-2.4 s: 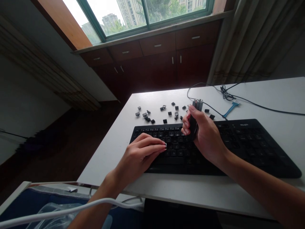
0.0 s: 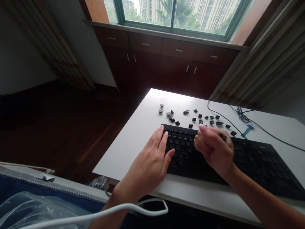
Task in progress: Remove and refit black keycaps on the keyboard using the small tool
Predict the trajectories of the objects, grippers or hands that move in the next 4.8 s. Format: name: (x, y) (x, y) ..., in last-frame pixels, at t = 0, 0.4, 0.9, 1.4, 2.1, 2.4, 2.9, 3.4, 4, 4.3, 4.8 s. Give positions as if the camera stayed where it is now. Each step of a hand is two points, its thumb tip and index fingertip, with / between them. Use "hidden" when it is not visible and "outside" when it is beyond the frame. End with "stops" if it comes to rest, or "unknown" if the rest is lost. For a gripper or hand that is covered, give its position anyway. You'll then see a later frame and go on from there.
small black tool with metal end: (221, 137) (243, 138) (240, 125) (249, 129) (246, 127) (243, 128) (246, 128) (244, 127) (197, 110) stops
left hand: (173, 154)/(171, 133) (173, 154)/(171, 132) (172, 105)/(173, 100) (170, 115)/(172, 110) (165, 111)/(168, 107) (162, 109)/(165, 106) (163, 108)/(166, 103) (189, 107)/(189, 104) (187, 112)/(185, 111) stops
right hand: (207, 123)/(221, 150) (218, 129)/(231, 151) (231, 124)/(230, 119) (237, 125)/(242, 129) (238, 124)/(238, 124) (237, 125)/(235, 127) (238, 125)/(237, 127) (236, 124)/(234, 123) (193, 111)/(185, 108) (190, 112)/(185, 110) (191, 115)/(189, 112)

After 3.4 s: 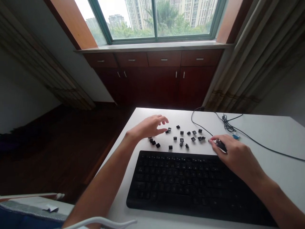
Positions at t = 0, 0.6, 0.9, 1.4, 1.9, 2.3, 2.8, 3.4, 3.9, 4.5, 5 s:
small black tool with metal end: (221, 146) (177, 129) (176, 129) (177, 130) (176, 128) (176, 128) (184, 130) (197, 129) (206, 146) (207, 152) (208, 152)
black keycap: (167, 132) (167, 132) (168, 131) (166, 130) (165, 130) (164, 132) (164, 132) (182, 131) (186, 143) (188, 147) (189, 148)
left hand: (167, 130)/(169, 125) (168, 133)/(168, 130) (167, 132)/(168, 131) (166, 133)/(168, 131) (166, 135)/(165, 131) (165, 137)/(166, 132) (166, 139)/(164, 133) (184, 136)/(185, 132) (186, 148)/(187, 145) (185, 151)/(190, 147) (186, 151)/(191, 147)
right hand: (213, 143)/(213, 141) (174, 131)/(166, 128) (171, 132)/(167, 129) (172, 135)/(171, 132) (169, 136)/(172, 131) (169, 137)/(172, 130) (176, 136)/(177, 133) (183, 134)/(187, 133) (191, 150)/(190, 142) (194, 153)/(190, 147) (196, 154)/(191, 146)

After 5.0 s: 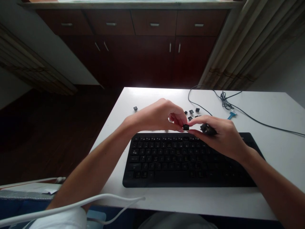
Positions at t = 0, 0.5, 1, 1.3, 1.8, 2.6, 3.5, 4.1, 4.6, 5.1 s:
small black tool with metal end: (208, 130) (209, 130) (214, 129) (237, 129) (283, 149) (272, 152) (270, 115) (261, 119) (259, 119) (258, 122)
black keycap: (186, 127) (188, 127) (192, 126) (207, 125) (216, 137) (197, 119) (207, 135) (207, 146) stops
left hand: (183, 131)/(188, 126) (184, 132)/(189, 127) (188, 130)/(193, 125) (205, 130)/(208, 123) (214, 143)/(215, 136) (199, 122)/(198, 116) (209, 141)/(211, 136) (208, 154)/(209, 145) stops
right hand: (194, 133)/(189, 125) (195, 133)/(190, 126) (198, 132)/(194, 125) (215, 132)/(211, 124) (253, 146)/(251, 138) (249, 151)/(246, 144) (253, 111)/(252, 108) (246, 117)/(245, 112) (245, 118)/(243, 112) (243, 120)/(242, 115)

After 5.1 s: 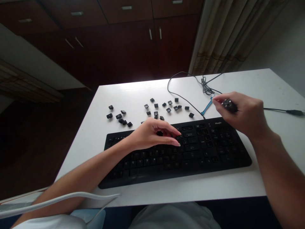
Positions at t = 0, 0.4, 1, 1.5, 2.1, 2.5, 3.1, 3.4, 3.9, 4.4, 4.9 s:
small black tool with metal end: (230, 106) (227, 108) (226, 109) (225, 109) (224, 110) (223, 110) (223, 111) (221, 111) stops
black keycap: (178, 138) (178, 136) (177, 139) (174, 139) (175, 139) (175, 139) (166, 121) (156, 123) (154, 134) stops
left hand: (177, 146)/(182, 136) (177, 145)/(184, 132) (178, 149)/(182, 137) (178, 149)/(174, 137) (177, 148)/(182, 137) (176, 148)/(183, 138) (166, 129)/(170, 118) (154, 128)/(165, 121) (151, 138)/(160, 134) (158, 142)/(162, 134) (160, 148)/(160, 132)
right hand: (217, 105)/(214, 100) (215, 108)/(211, 103) (213, 109)/(209, 104) (213, 109)/(209, 105) (212, 110)/(208, 105) (212, 111)/(208, 106) (211, 111)/(209, 106) (210, 111)/(208, 106) (208, 112)/(207, 107) stops

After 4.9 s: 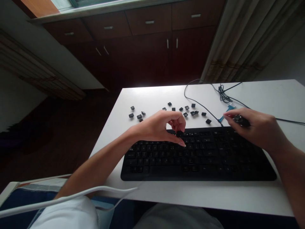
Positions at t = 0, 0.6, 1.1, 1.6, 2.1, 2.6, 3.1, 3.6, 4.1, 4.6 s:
small black tool with metal end: (241, 120) (255, 122) (249, 206) (219, 228) (204, 225) (198, 216) (199, 215) (199, 219) (209, 201) (193, 126)
black keycap: (180, 134) (129, 146) (146, 182) (180, 188) (178, 194) (177, 196) (178, 196) (178, 196) (189, 180) (180, 123)
left hand: (184, 147)/(183, 133) (131, 152)/(130, 143) (144, 186)/(143, 179) (179, 193)/(178, 182) (176, 204)/(177, 194) (171, 200)/(178, 195) (174, 204)/(177, 191) (174, 203)/(177, 188) (125, 175)/(126, 169) (123, 170)/(123, 159)
right hand: (228, 120)/(225, 115) (238, 119)/(238, 113) (233, 192)/(226, 184) (200, 205)/(200, 200) (192, 208)/(183, 198) (187, 205)/(178, 193) (186, 203)/(177, 195) (188, 206)/(177, 197) (199, 191)/(191, 180) (183, 128)/(181, 120)

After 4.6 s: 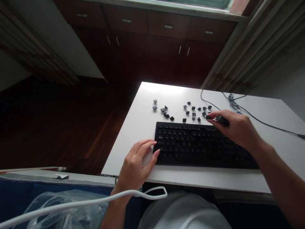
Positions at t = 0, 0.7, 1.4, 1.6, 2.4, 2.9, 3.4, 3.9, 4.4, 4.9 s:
small black tool with metal end: (222, 120) (226, 115) (241, 127) (245, 127) (225, 123) (211, 125) (207, 131) (201, 132) (199, 129) (202, 133)
black keycap: (208, 117) (214, 115) (223, 123) (228, 123) (212, 120) (203, 124) (195, 127) (191, 126) (189, 131) (188, 130)
left hand: (156, 153)/(157, 143) (155, 154)/(157, 145) (189, 132)/(192, 125) (211, 125)/(212, 121) (212, 123)/(210, 120) (203, 124)/(202, 121) (196, 127)/(195, 125) (192, 124)/(189, 123) (187, 133)/(189, 131) (184, 132)/(187, 128)
right hand: (212, 122)/(209, 115) (214, 119)/(215, 115) (227, 128)/(226, 122) (229, 128)/(229, 119) (210, 126)/(218, 122) (202, 130)/(204, 123) (200, 134)/(195, 127) (195, 135)/(192, 131) (193, 134)/(191, 132) (196, 136)/(190, 132)

